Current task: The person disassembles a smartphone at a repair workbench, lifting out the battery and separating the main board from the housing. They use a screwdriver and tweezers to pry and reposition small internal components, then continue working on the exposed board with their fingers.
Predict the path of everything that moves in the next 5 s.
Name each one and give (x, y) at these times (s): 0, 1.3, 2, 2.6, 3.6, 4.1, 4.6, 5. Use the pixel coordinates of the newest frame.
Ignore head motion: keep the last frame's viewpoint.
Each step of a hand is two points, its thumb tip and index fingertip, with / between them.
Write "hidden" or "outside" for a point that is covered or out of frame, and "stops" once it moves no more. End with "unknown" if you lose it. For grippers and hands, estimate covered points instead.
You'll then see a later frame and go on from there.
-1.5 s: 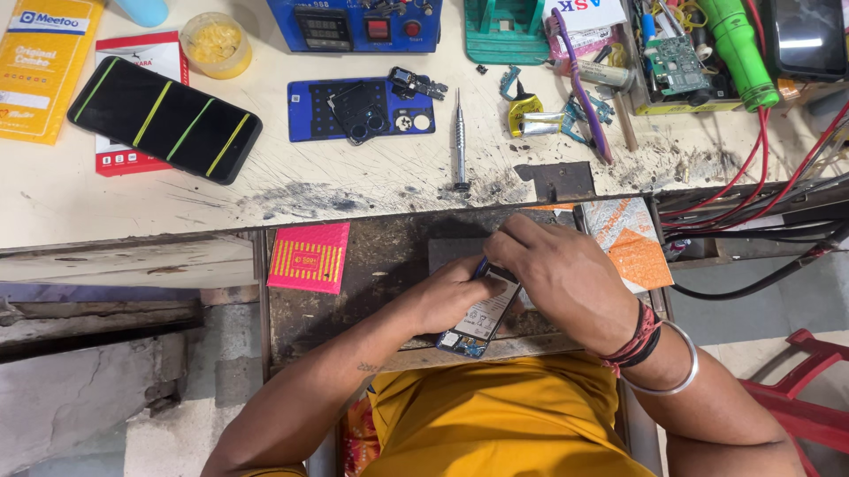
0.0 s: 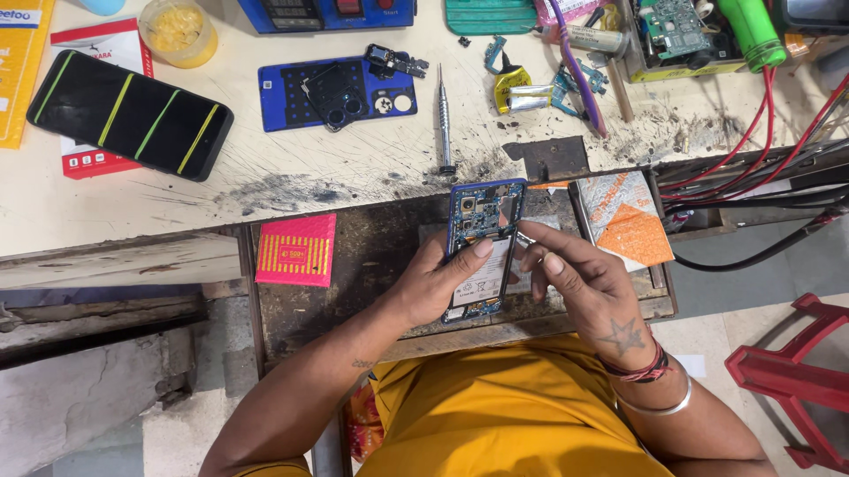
phone main board: (484, 212) (484, 216) (486, 221) (483, 220) (495, 229) (496, 231) (492, 232) (490, 237)
metal tweezers: (527, 240) (525, 241) (520, 236) hidden (559, 264) (554, 264) (556, 260) (557, 256)
left hand: (486, 246)/(504, 225) (488, 247)/(502, 229) (489, 250)/(500, 232) (489, 247)/(502, 229) (498, 262)/(505, 233) (502, 263)/(508, 230) (508, 275)/(497, 210) (505, 276)/(500, 221)
right hand: (546, 264)/(526, 228) (547, 266)/(523, 228) (550, 257)/(520, 238) (537, 269)/(518, 232) (523, 239)/(529, 225) (526, 235)/(527, 224) (514, 242)/(520, 220) (520, 231)/(520, 220)

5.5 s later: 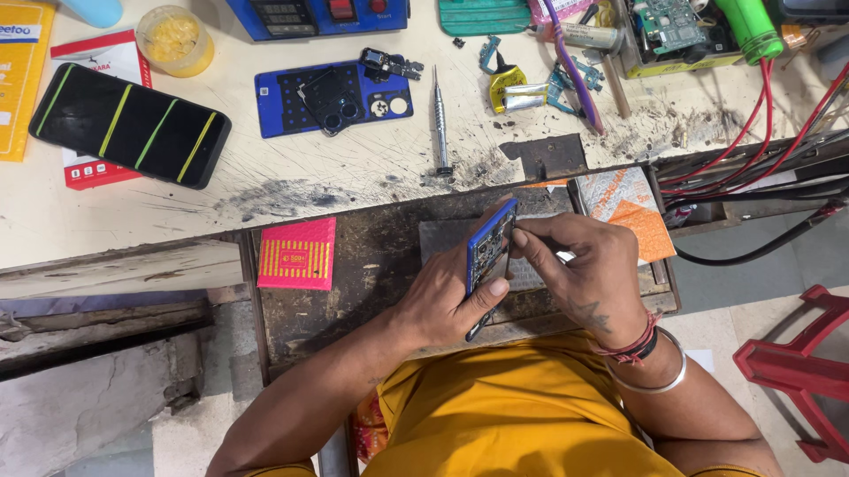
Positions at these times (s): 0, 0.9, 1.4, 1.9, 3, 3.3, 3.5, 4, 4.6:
blue phone housing with battery: (488, 266) (482, 263) (469, 255) (473, 251) (473, 262) (477, 261) (477, 265) (479, 278) (483, 275)
phone main board: (492, 242) (484, 232) (469, 206) (476, 204) (478, 215) (485, 215) (488, 217) (491, 239) (492, 237)
metal tweezers: (562, 256) (553, 253) hidden hidden hidden hidden hidden (536, 249) hidden
left hand: (505, 282)/(499, 212) (493, 267)/(493, 226) (461, 224)/(482, 220) (481, 226)/(490, 220) (478, 239)/(483, 223) (488, 236)/(489, 212) (490, 243)/(489, 220) (485, 263)/(492, 225) (489, 263)/(485, 212)
right hand: (518, 236)/(519, 227) (518, 232)/(522, 218) (508, 235)/(513, 223) (513, 230)/(517, 222) (496, 243)/(501, 199) (501, 241)/(511, 197) (506, 241)/(517, 203) (511, 246)/(518, 223) (522, 236)/(527, 224)

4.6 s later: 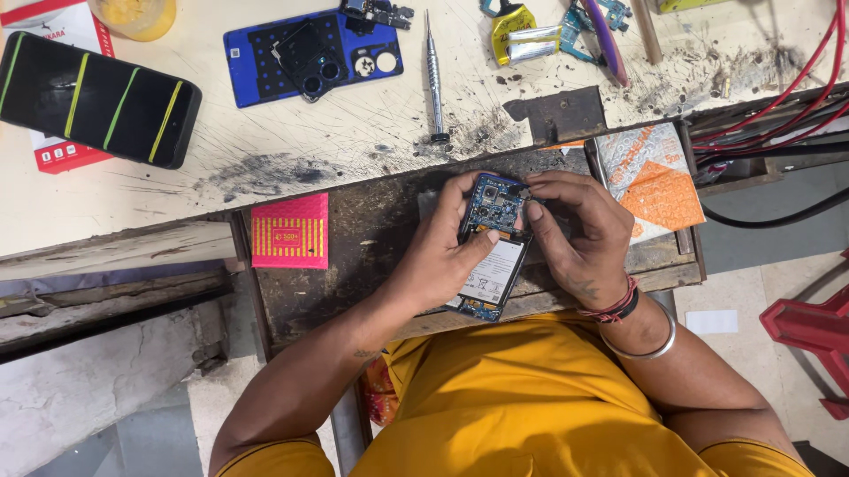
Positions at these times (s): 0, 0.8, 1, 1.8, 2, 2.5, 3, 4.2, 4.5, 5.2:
blue phone housing with battery: (491, 246) (495, 238) (495, 235) (498, 228) (499, 229) (498, 233) (494, 238) (492, 229) stops
phone main board: (500, 205) (506, 196) (508, 195) (511, 188) (512, 188) (512, 193) (507, 199) (506, 190) stops
left hand: (498, 233)/(492, 178) (499, 225)/(480, 167) (498, 224)/(481, 166) (501, 216)/(483, 159) (500, 215)/(482, 160) (501, 221)/(484, 159) (494, 226)/(486, 156) (502, 219)/(483, 151) stops
right hand: (532, 203)/(538, 190) (543, 201)/(546, 188) (538, 207)/(547, 187) (540, 212)/(554, 184) (544, 214)/(555, 191) (543, 216)/(553, 194) (540, 219)/(553, 203) (517, 222)/(539, 185) (516, 225)/(536, 182) (536, 207)/(549, 176)

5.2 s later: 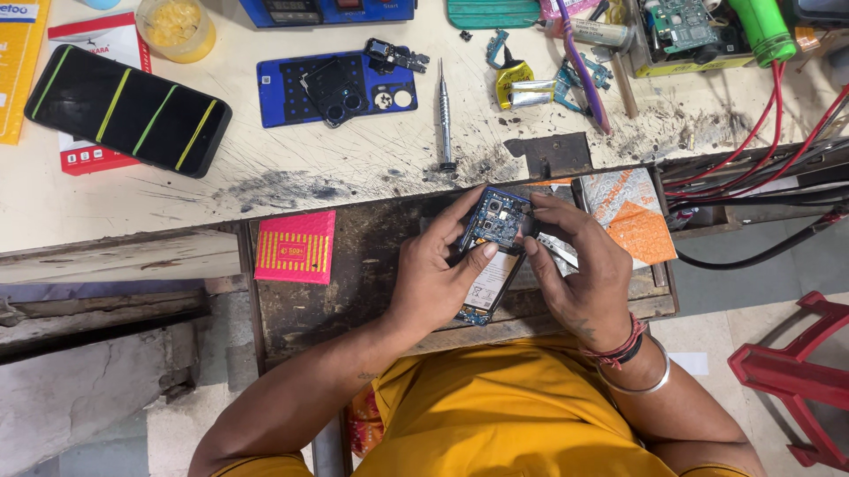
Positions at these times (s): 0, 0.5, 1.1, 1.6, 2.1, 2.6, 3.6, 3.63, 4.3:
blue phone housing with battery: (491, 256) (491, 255) (493, 255) (492, 255) (490, 254) (490, 258) (463, 251) (457, 248) (262, 112)
phone main board: (504, 220) (506, 219) (507, 219) (507, 219) (503, 216) (509, 218) (558, 231) (555, 228) (539, 231)
metal tweezers: (558, 250) (564, 253) (560, 262) (545, 244) hidden hidden (527, 228) (523, 225) (503, 217)
left hand: (497, 246)/(480, 186) (495, 246)/(479, 185) (493, 245)/(477, 185) (494, 246)/(478, 186) (495, 246)/(478, 185) (500, 248)/(481, 186) (472, 227)/(452, 168) (466, 224)/(447, 166) (269, 69)/(235, 23)
right hand: (528, 238)/(540, 211) (532, 244)/(541, 214) (529, 261)/(526, 236) (540, 269)/(530, 257) (509, 251)/(531, 252) (527, 237)/(527, 222) (569, 245)/(579, 238) (567, 245)/(577, 238) (550, 247)/(557, 236)

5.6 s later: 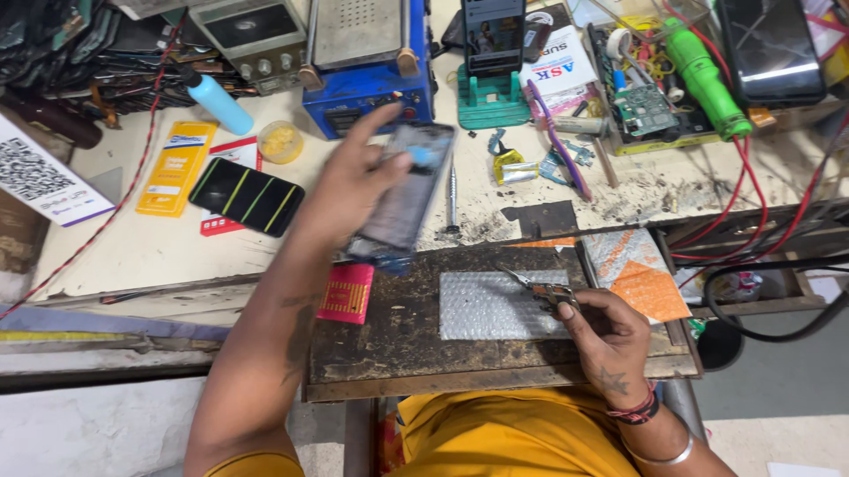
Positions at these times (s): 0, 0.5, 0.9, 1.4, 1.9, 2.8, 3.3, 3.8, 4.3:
blue phone housing with battery: (402, 196) (623, 98) (614, 95) (600, 90) stops
phone main board: (553, 295) (558, 305) (562, 305) (557, 277) (518, 259) (528, 281) (507, 258) (524, 269) (524, 269)
left hand: (407, 160)/(396, 111) (621, 75)/(609, 29) unknown
right hand: (566, 309)/(573, 300) (569, 315)/(575, 310) (574, 319)/(581, 312) (572, 297)/(574, 283) (537, 276)/(535, 259) (544, 293)/(548, 284) (532, 284)/(524, 267) (526, 274)/(537, 264) (527, 279)/(535, 268)

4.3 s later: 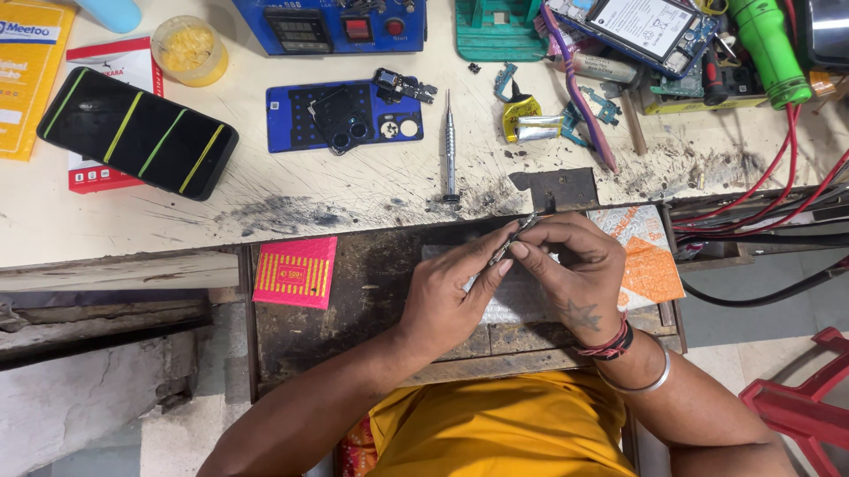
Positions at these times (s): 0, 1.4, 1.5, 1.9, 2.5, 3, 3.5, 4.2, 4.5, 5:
phone main board: (515, 238) (516, 233) (516, 232) (516, 232) (516, 228) (520, 230) (530, 227) (505, 228) (500, 230) (493, 230)
small camera module: hidden hidden hidden hidden hidden (472, 146) (392, 122) stops
left hand: (509, 267)/(512, 224) (512, 258)/(514, 215) (511, 258)/(513, 213) (511, 258)/(514, 212) (508, 251)/(511, 211) (511, 244)/(516, 216) (516, 243)/(518, 212) (502, 234)/(504, 210) (493, 240)/(496, 209) (490, 241)/(492, 209)
right hand: (515, 249)/(525, 237) (520, 238)/(533, 235) (522, 237)/(536, 235) (518, 241)/(536, 228) (527, 248)/(541, 243) (492, 148)/(505, 141) (420, 108)/(414, 98) (520, 216)/(527, 202) (519, 224)/(526, 210) (512, 228)/(519, 216)

